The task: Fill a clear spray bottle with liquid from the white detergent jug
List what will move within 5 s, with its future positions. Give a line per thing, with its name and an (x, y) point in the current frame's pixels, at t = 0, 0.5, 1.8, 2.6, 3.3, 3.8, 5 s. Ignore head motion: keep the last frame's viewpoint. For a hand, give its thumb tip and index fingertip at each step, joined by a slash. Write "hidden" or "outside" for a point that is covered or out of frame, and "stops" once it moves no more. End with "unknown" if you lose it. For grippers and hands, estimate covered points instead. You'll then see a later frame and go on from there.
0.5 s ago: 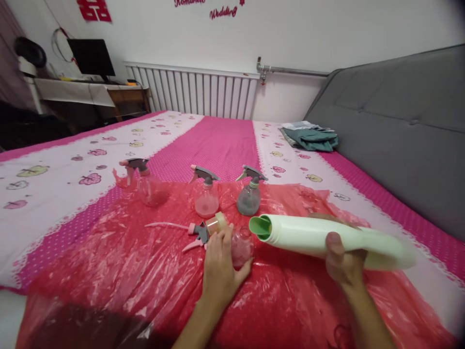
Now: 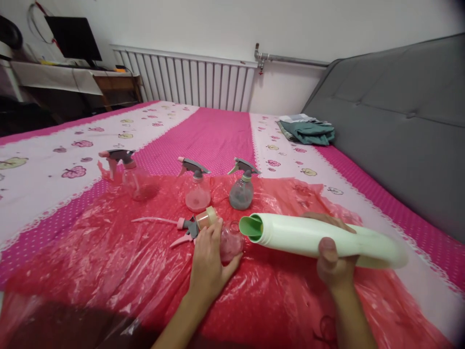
right hand: (318, 237)/(303, 222) (317, 230)/(301, 218) (335, 224)/(315, 216) (316, 227)/(300, 218) (314, 224)/(303, 218) stops

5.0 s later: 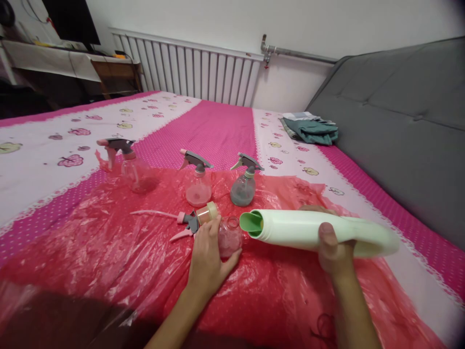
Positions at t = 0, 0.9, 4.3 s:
left hand: (234, 245)/(220, 217) (234, 245)/(221, 217) (236, 256)/(226, 223)

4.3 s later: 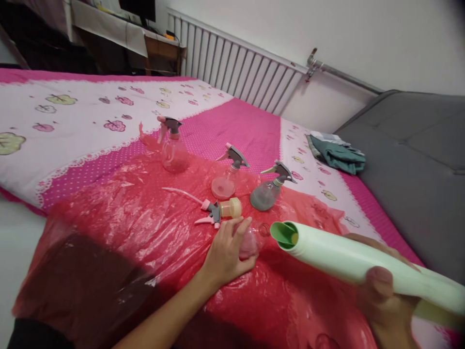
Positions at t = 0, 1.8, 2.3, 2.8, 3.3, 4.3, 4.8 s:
left hand: (250, 251)/(252, 219) (248, 247)/(250, 218) (243, 250)/(257, 216) (239, 251)/(260, 221) (251, 256)/(254, 219) (249, 251)/(247, 222) (249, 251)/(247, 221)

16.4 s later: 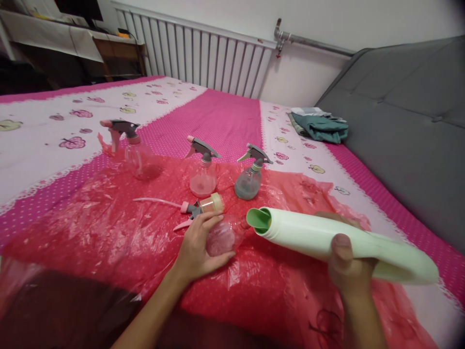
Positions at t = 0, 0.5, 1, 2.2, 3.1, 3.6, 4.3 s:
right hand: (332, 234)/(318, 221) (332, 233)/(318, 221) (332, 232)/(316, 221) (327, 234)/(315, 221) (305, 252)/(312, 214) (306, 246)/(308, 216) (301, 246)/(309, 211)

